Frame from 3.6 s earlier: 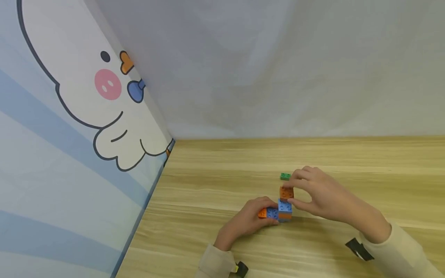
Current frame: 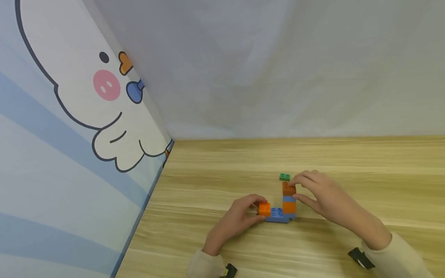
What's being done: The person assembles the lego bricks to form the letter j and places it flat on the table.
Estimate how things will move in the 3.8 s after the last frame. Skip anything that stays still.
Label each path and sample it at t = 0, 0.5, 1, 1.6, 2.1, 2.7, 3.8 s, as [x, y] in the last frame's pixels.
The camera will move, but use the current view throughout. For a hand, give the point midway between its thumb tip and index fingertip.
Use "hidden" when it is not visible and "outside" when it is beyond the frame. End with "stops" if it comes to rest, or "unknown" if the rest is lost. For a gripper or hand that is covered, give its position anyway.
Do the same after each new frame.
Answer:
right hand: [285, 189] [288, 181] [286, 182] [286, 184] [284, 175] [280, 175] [285, 172]

